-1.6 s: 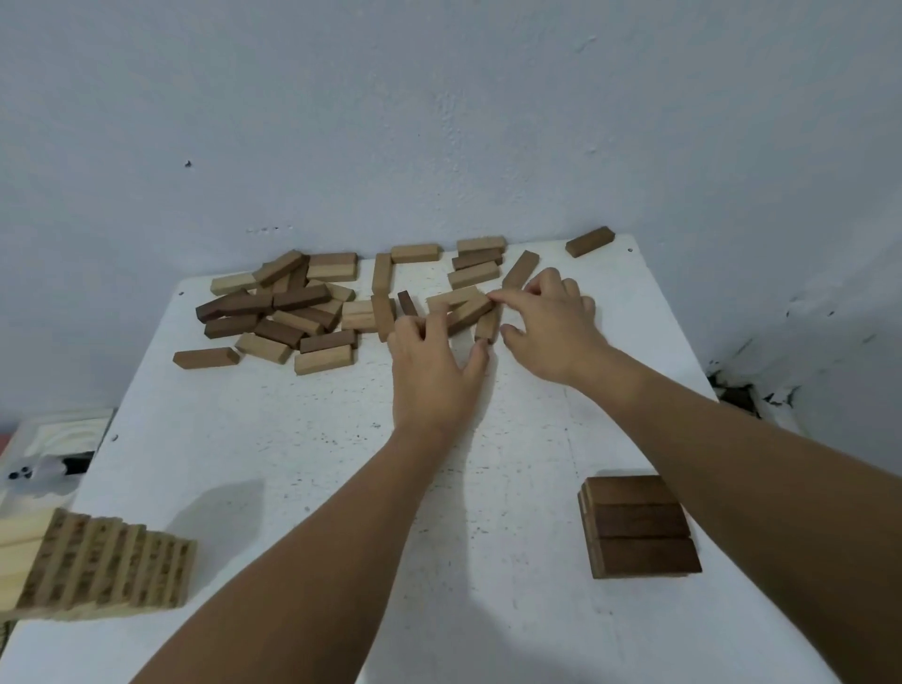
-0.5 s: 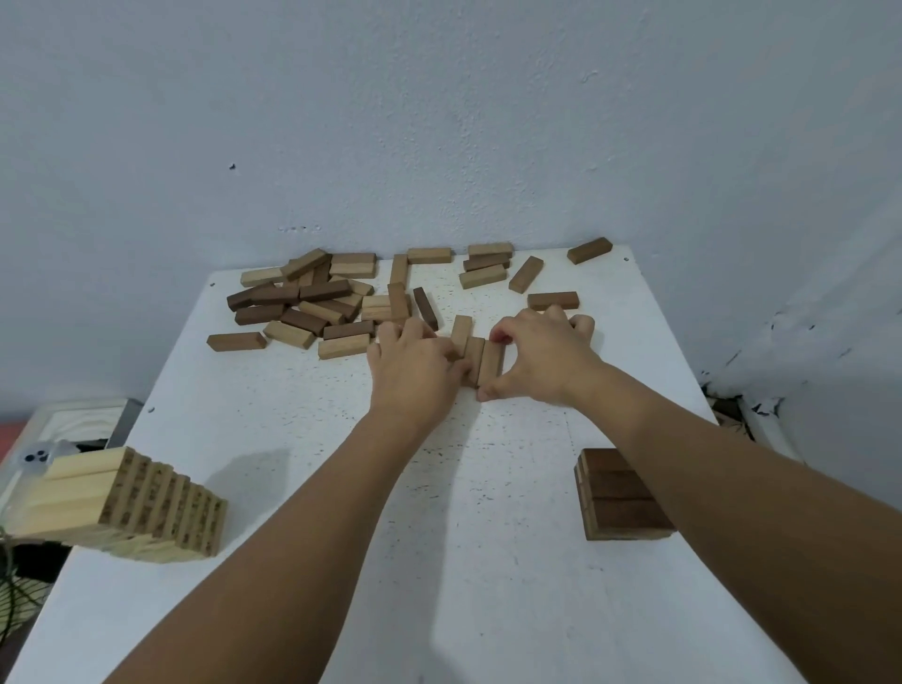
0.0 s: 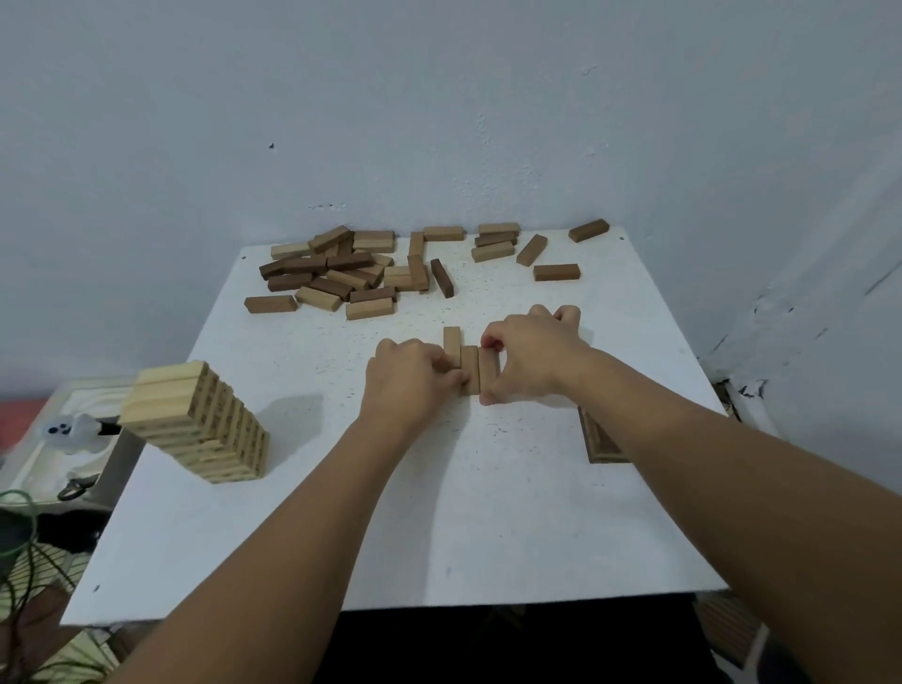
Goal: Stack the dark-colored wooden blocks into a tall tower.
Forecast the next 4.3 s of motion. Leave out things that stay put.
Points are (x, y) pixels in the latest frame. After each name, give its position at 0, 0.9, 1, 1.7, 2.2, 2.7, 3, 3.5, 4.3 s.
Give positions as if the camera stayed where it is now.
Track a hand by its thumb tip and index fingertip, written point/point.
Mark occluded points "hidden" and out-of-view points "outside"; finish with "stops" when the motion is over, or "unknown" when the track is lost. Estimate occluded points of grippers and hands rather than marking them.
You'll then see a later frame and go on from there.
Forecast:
set of three light brown wooden blocks: (471, 368) (427, 458) (429, 458) (427, 458) (426, 462) (424, 457) (444, 409) (598, 396) (630, 404)
left hand: (462, 363)/(455, 363) (410, 475)/(404, 422) (419, 480)/(408, 430) (417, 502)/(410, 421) (421, 505)/(421, 434) (425, 497)/(421, 428) (440, 451)/(438, 374) (603, 438)/(593, 361) (635, 439)/(618, 371)
right hand: (480, 391)/(483, 356) (434, 488)/(436, 418) (434, 487)/(438, 418) (435, 489)/(442, 413) (433, 494)/(436, 420) (433, 489)/(428, 416) (457, 447)/(450, 367) (614, 434)/(603, 356) (651, 440)/(632, 366)

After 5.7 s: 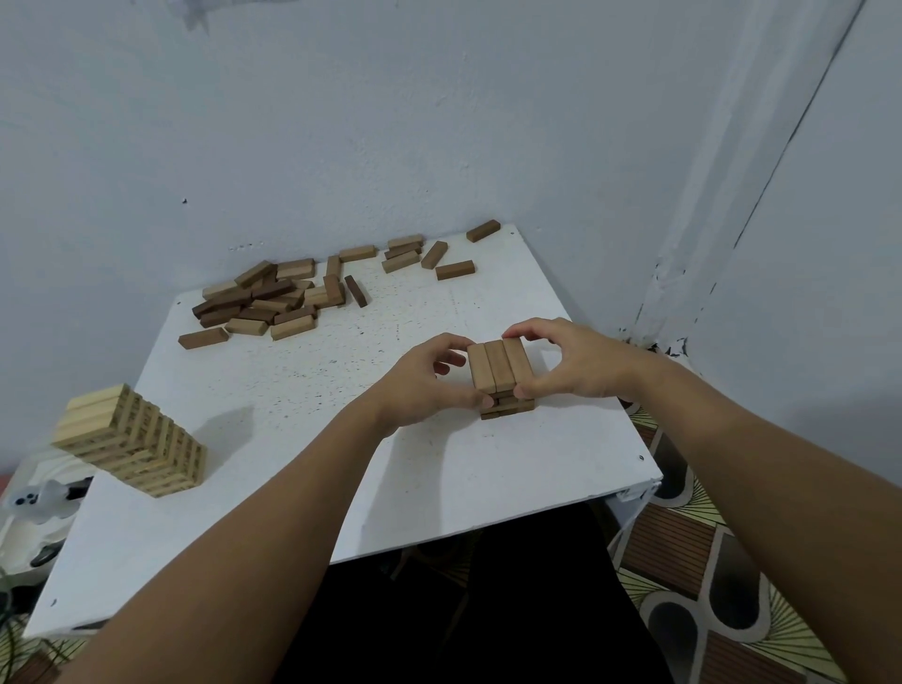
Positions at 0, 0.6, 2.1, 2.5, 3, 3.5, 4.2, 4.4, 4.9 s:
set of three medium brown wooden blocks: (435, 254) (435, 254) (457, 270) (447, 283) (405, 315) (367, 364) (346, 435) stops
left hand: (491, 401)/(479, 346) (399, 327)/(399, 320) (452, 273)/(435, 272) (449, 298)/(430, 291) (405, 330)/(396, 321) (366, 384)/(353, 380) (351, 470)/(330, 432) (366, 469)/(324, 413) (359, 464)/(333, 417)
right hand: (514, 394)/(502, 335) (453, 286)/(447, 284) (490, 255)/(476, 263) (461, 279)/(448, 257) (416, 313)/(411, 298) (376, 360)/(371, 345) (356, 432)/(366, 404) (359, 430)/(366, 402) (351, 440)/(369, 409)

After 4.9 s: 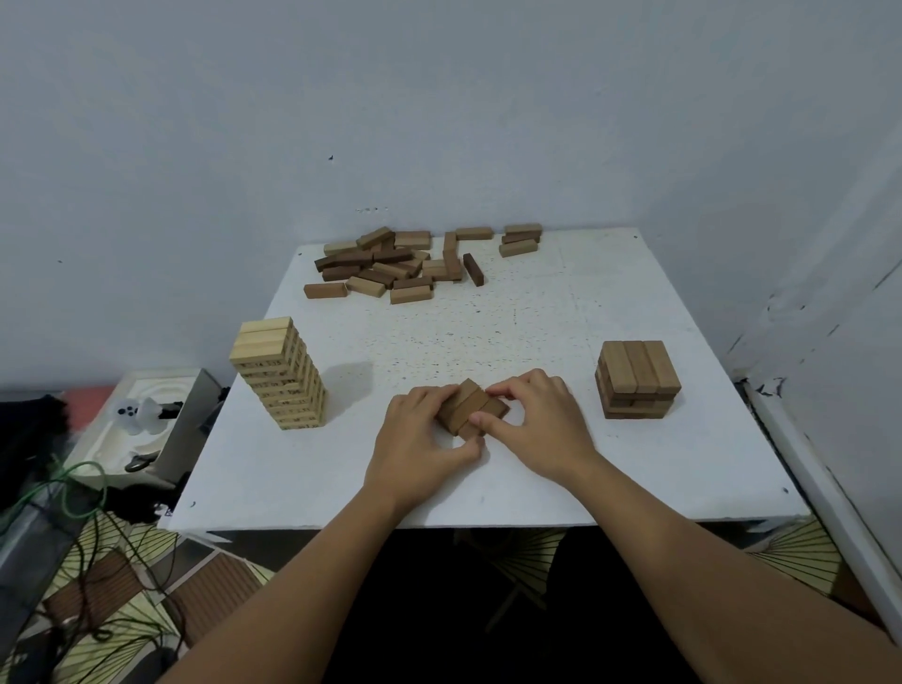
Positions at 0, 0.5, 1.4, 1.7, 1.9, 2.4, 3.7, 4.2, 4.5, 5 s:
set of three medium brown wooden blocks: (472, 409) (464, 405) (463, 404) (462, 404) (462, 403) (461, 403) (467, 401) (466, 400) (462, 393) (561, 331)
left hand: (481, 436)/(457, 386) (461, 432)/(433, 378) (455, 430)/(430, 376) (454, 436)/(429, 408) (454, 436)/(433, 418) (456, 436)/(437, 419) (459, 430)/(438, 373) (459, 430)/(444, 374) (457, 424)/(445, 369) (552, 364)/(542, 308)
right hand: (475, 412)/(489, 386) (478, 409)/(484, 377) (484, 423)/(486, 376) (486, 423)/(486, 388) (482, 426)/(498, 402) (479, 430)/(499, 414) (483, 417)/(492, 379) (480, 420)/(491, 350) (479, 415)/(476, 368) (583, 358)/(576, 300)

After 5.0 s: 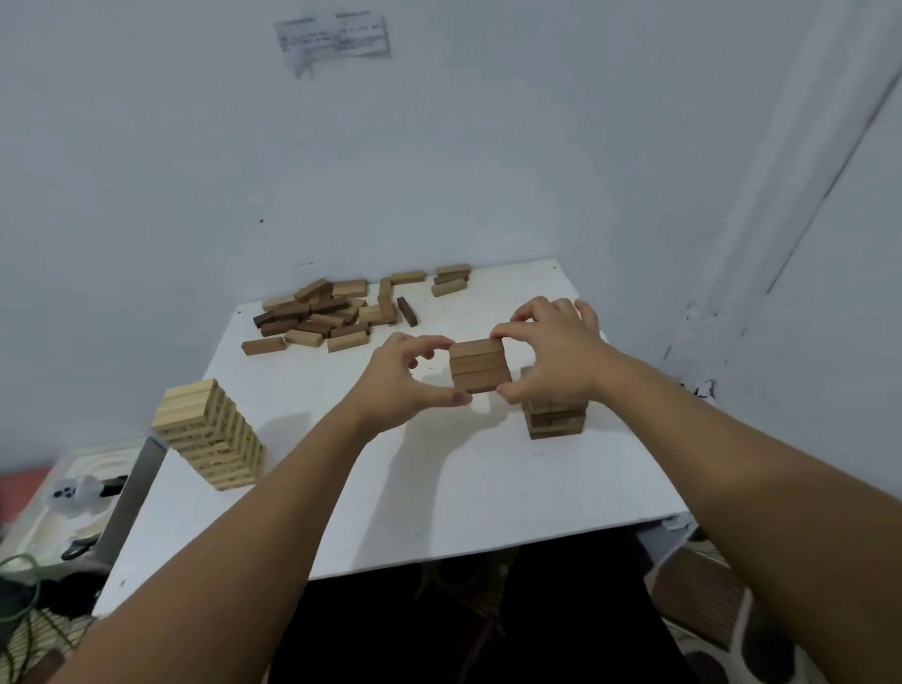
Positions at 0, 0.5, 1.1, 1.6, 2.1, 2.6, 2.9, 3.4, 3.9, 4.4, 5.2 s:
set of three medium brown wooden blocks: (479, 364) (554, 374) stops
set of three wooden blocks, tan with a dark middle: (451, 278) (451, 278) (451, 278) (451, 278) (451, 278) (451, 278) (451, 278) (452, 278) (452, 284) (460, 291) (452, 371)
left hand: (470, 396)/(458, 345) (546, 400)/(534, 354) (550, 406)/(529, 351) (506, 344)/(505, 352) (524, 349)/(554, 355) (476, 334)/(476, 342) (419, 316)/(421, 318) (434, 290)/(430, 282) (445, 284)/(444, 284) (451, 293)/(450, 297) (422, 360)/(441, 364)
right hand: (498, 387)/(489, 333) (575, 392)/(564, 343) (573, 400)/(563, 342) (595, 350)/(579, 347) (593, 357)/(570, 356) (595, 329)/(572, 318) (513, 303)/(505, 299) (485, 293)/(467, 275) (467, 276)/(458, 272) (455, 290)/(455, 277) (445, 347)/(448, 348)

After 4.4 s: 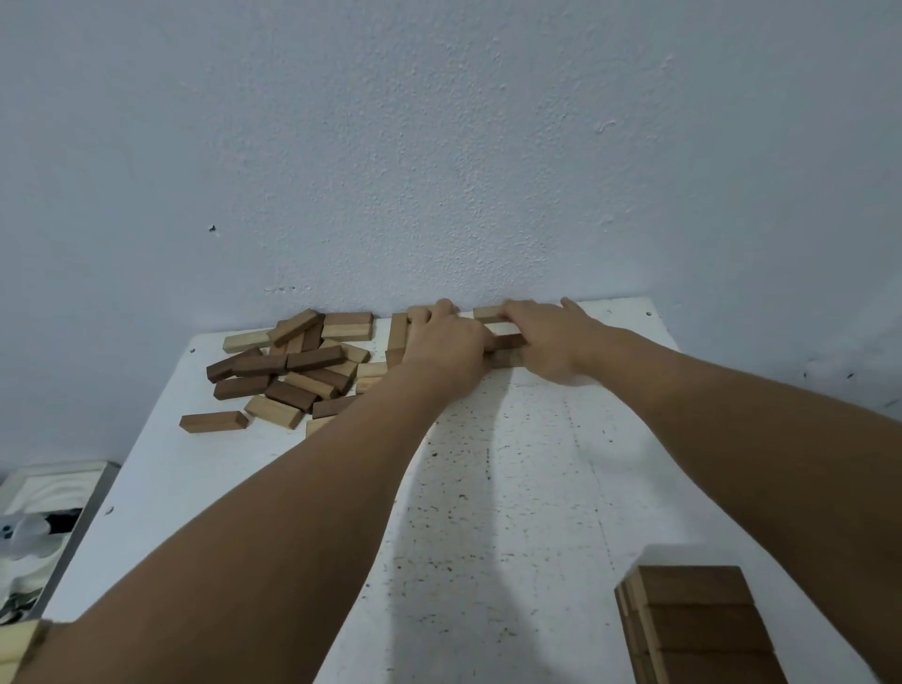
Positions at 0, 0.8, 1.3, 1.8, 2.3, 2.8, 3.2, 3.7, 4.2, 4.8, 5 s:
set of three wooden blocks, tan with a dark middle: (505, 341) (487, 497) outside outside outside outside outside (465, 666) (704, 630) (712, 617) (709, 615)
left hand: (493, 353)/(491, 354) (446, 486)/(475, 486) outside/(428, 644) outside/(414, 682) outside/(397, 649) outside/(400, 662) outside/(399, 666) outside/(454, 599) outside/(683, 564) outside/(695, 563) outside/(697, 569)
right hand: (500, 353)/(499, 322) (483, 459)/(489, 465) (443, 639)/(458, 625) outside/(439, 624) outside/(435, 631) outside/(417, 662) outside/(401, 673) outside/(470, 623) outside/(705, 559) outside/(702, 551) outside/(699, 549)

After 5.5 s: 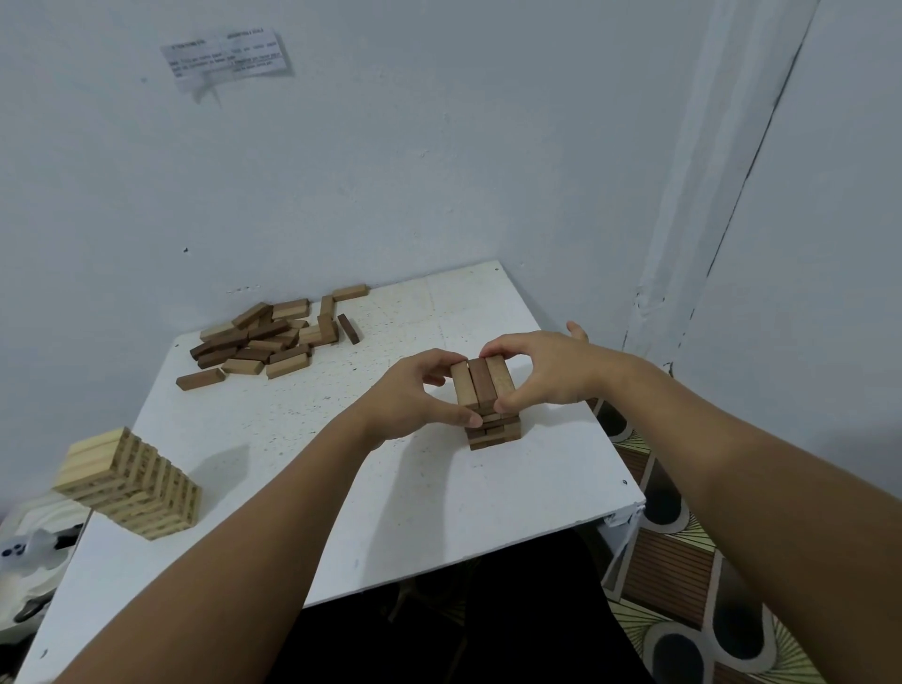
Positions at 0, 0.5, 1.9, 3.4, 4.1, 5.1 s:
set of three wooden blocks, tan, dark and brown: hidden hidden (297, 355) (324, 466) (335, 488) (336, 483)
left hand: (478, 421)/(470, 364) (478, 420)/(471, 364) (313, 365)/(297, 348) (325, 488)/(338, 494) (333, 514)/(334, 491) (329, 509)/(325, 473)
right hand: (494, 401)/(480, 351) (493, 404)/(478, 353) (340, 348)/(324, 314) (361, 464)/(347, 457) (350, 510)/(352, 452) (346, 506)/(362, 426)

